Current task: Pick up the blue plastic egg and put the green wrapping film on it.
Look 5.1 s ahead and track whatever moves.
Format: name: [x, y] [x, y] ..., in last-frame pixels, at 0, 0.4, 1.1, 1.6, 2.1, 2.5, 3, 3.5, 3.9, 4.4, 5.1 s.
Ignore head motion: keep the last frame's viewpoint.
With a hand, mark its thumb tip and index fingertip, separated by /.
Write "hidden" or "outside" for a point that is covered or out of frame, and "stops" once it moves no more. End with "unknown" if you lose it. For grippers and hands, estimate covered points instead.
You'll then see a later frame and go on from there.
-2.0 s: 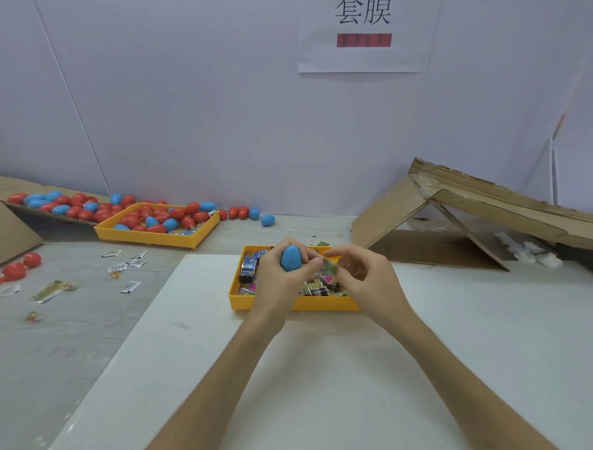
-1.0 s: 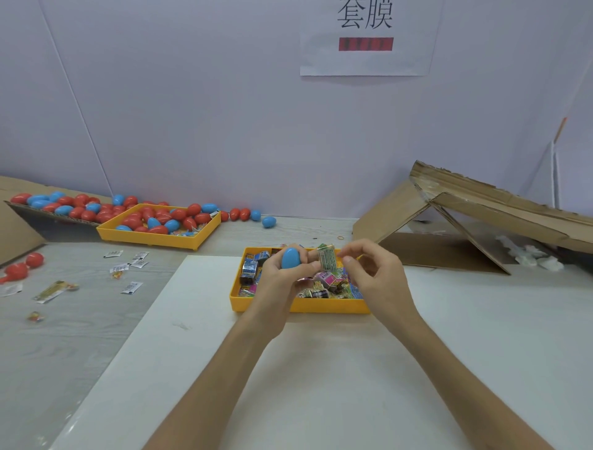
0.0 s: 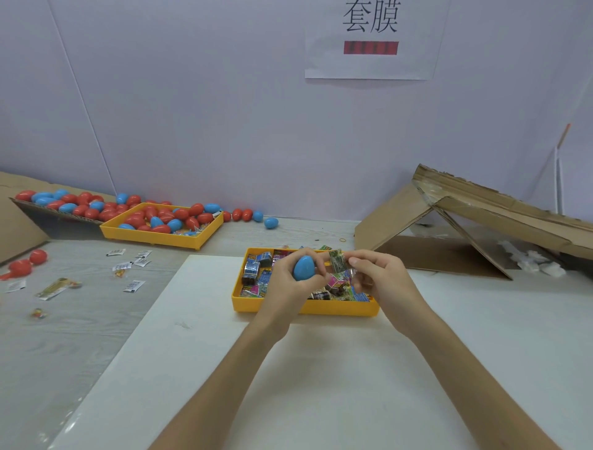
blue plastic egg: [304, 268] [306, 272] [304, 268] [301, 258] [303, 251] [315, 253] [323, 263] [323, 262] [324, 264] [326, 260] [331, 257]
green wrapping film: [338, 261] [341, 268] [339, 267] [346, 267] [345, 267] [348, 263] [342, 260] [341, 260] [341, 259] [340, 252] [347, 251]
left hand: [332, 276]/[327, 276] [334, 280]/[332, 279] [332, 274]/[327, 272] [303, 241]/[316, 260] [299, 242]/[318, 248] [315, 251]/[320, 238] [326, 263]/[331, 251] [326, 259]/[328, 250] [327, 260]/[326, 253] [324, 256]/[326, 247] [327, 261]/[328, 247]
right hand: [350, 261]/[340, 257] [342, 260]/[341, 268] [342, 264]/[339, 265] [348, 260]/[346, 263] [348, 263]/[345, 265] [351, 257]/[348, 257] [347, 257]/[345, 254] [348, 257]/[344, 253] [343, 259]/[340, 252] [349, 256]/[342, 251] [354, 253]/[350, 248]

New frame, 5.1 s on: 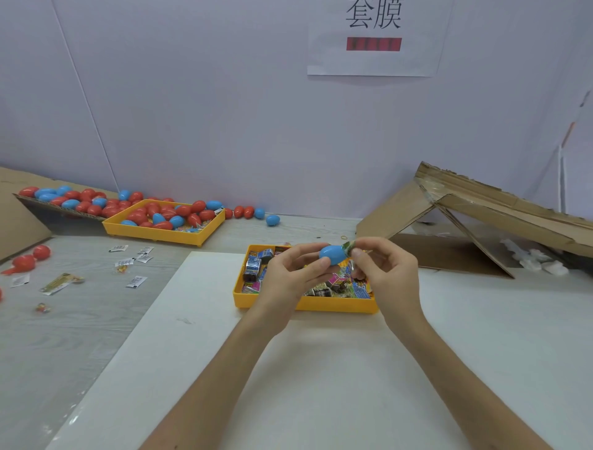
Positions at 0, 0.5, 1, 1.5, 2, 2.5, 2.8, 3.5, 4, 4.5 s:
blue plastic egg: [333, 254] [327, 256] [320, 261] [316, 260] [319, 260] [329, 258] stops
green wrapping film: [348, 248] [341, 251] [332, 257] [329, 254] [332, 255] [340, 255] stops
right hand: [355, 250]/[351, 245] [352, 254]/[345, 248] [342, 261]/[335, 255] [344, 259]/[339, 253] [346, 256]/[339, 250] [347, 252]/[346, 250] [344, 255]/[342, 253] [344, 253]/[338, 251] [347, 254]/[335, 253] [345, 254]/[333, 253]

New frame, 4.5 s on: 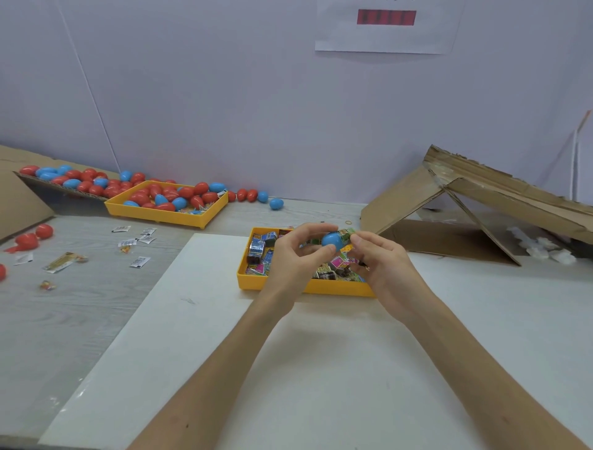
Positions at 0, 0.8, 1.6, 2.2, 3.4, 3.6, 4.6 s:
blue plastic egg: [333, 241] [331, 240] [338, 237] [338, 237] [347, 243] [345, 243] [339, 237]
left hand: [335, 247]/[338, 227] [338, 243]/[334, 225] [329, 238]/[329, 226] [329, 238]/[331, 224] [345, 249]/[353, 235] [342, 249]/[351, 234] [331, 228]/[352, 227]
right hand: [351, 237]/[340, 236] [345, 238]/[344, 237] [364, 230]/[343, 229] [360, 233]/[341, 233] [356, 237]/[331, 240] [355, 239]/[334, 237] [348, 235]/[340, 226]

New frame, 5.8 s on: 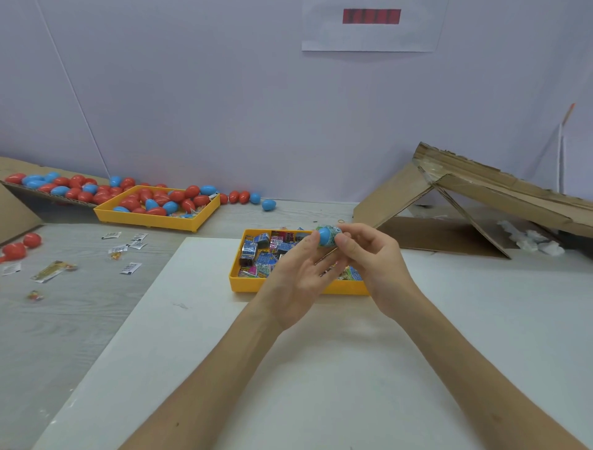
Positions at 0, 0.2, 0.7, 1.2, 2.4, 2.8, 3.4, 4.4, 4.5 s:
left hand: [320, 229]/[342, 228] [318, 228]/[342, 228] [317, 230]/[335, 226] [328, 244]/[324, 220] [313, 228]/[335, 226] [323, 236]/[333, 233] [336, 247]/[333, 240] [339, 250]/[339, 240] [341, 247]/[339, 241]
right hand: [338, 233]/[331, 227] [339, 238]/[333, 232] [337, 239]/[333, 229] [341, 234]/[336, 228] [336, 240]/[334, 227] [339, 236]/[336, 231] [344, 234]/[341, 237] stops

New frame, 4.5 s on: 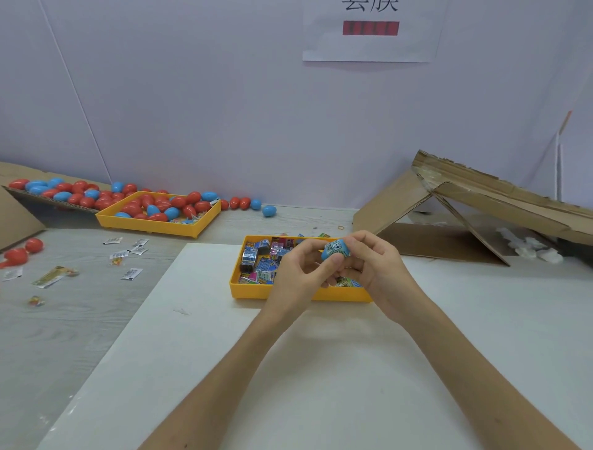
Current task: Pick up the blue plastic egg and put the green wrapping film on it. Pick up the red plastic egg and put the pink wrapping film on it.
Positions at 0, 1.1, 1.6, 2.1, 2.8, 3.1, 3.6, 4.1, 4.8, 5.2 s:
blue plastic egg: [336, 250] [519, 196] hidden hidden hidden hidden hidden hidden hidden hidden
green wrapping film: [336, 249] [519, 196] hidden hidden hidden hidden hidden hidden hidden hidden
red plastic egg: hidden hidden hidden hidden [183, 199] [264, 197] [320, 254] [320, 256] [298, 255] [292, 253]
pink wrapping film: hidden hidden [324, 266] [324, 266] [324, 266] [327, 269] [334, 261] [343, 252] [328, 265] [328, 265]
left hand: [341, 254]/[339, 248] [317, 266]/[320, 266] [276, 233]/[286, 234] [198, 217]/[196, 210] [186, 205]/[180, 203] [278, 197]/[275, 203] [336, 256]/[328, 257] [336, 259]/[330, 259] [330, 262]/[316, 252] [327, 260]/[312, 253]
right hand: [344, 237]/[338, 245] [380, 210]/[369, 207] [330, 270]/[321, 262] [335, 275]/[331, 274] [333, 278]/[333, 275] [336, 279]/[339, 277] [344, 281]/[337, 282] [351, 239]/[350, 238] [325, 266]/[328, 248] [325, 272]/[324, 252]

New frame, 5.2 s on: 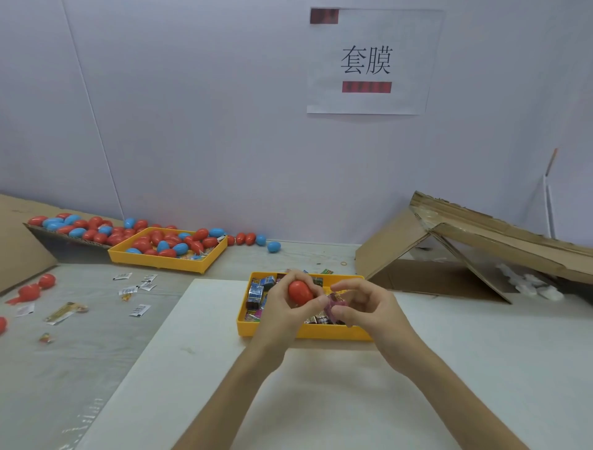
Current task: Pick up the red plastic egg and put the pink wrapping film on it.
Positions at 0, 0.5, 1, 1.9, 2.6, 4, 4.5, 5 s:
red plastic egg: [299, 292] [298, 293] [303, 295] [314, 306] [302, 295] [312, 302] [315, 302] [286, 286]
pink wrapping film: [334, 305] [332, 300] [336, 300] [340, 299] [337, 291] [340, 294] [346, 291] [362, 284]
left hand: [332, 299]/[318, 292] [328, 299]/[317, 292] [333, 301]/[322, 293] [343, 317]/[332, 309] [333, 299]/[320, 295] [345, 310]/[333, 304] [345, 308]/[334, 302] [307, 275]/[305, 284]
right hand: [330, 311]/[329, 291] [334, 302]/[336, 295] [338, 299]/[340, 294] [341, 296]/[347, 287] [345, 291]/[338, 285] [349, 290]/[343, 297] [353, 287]/[348, 295] [373, 275]/[367, 286]

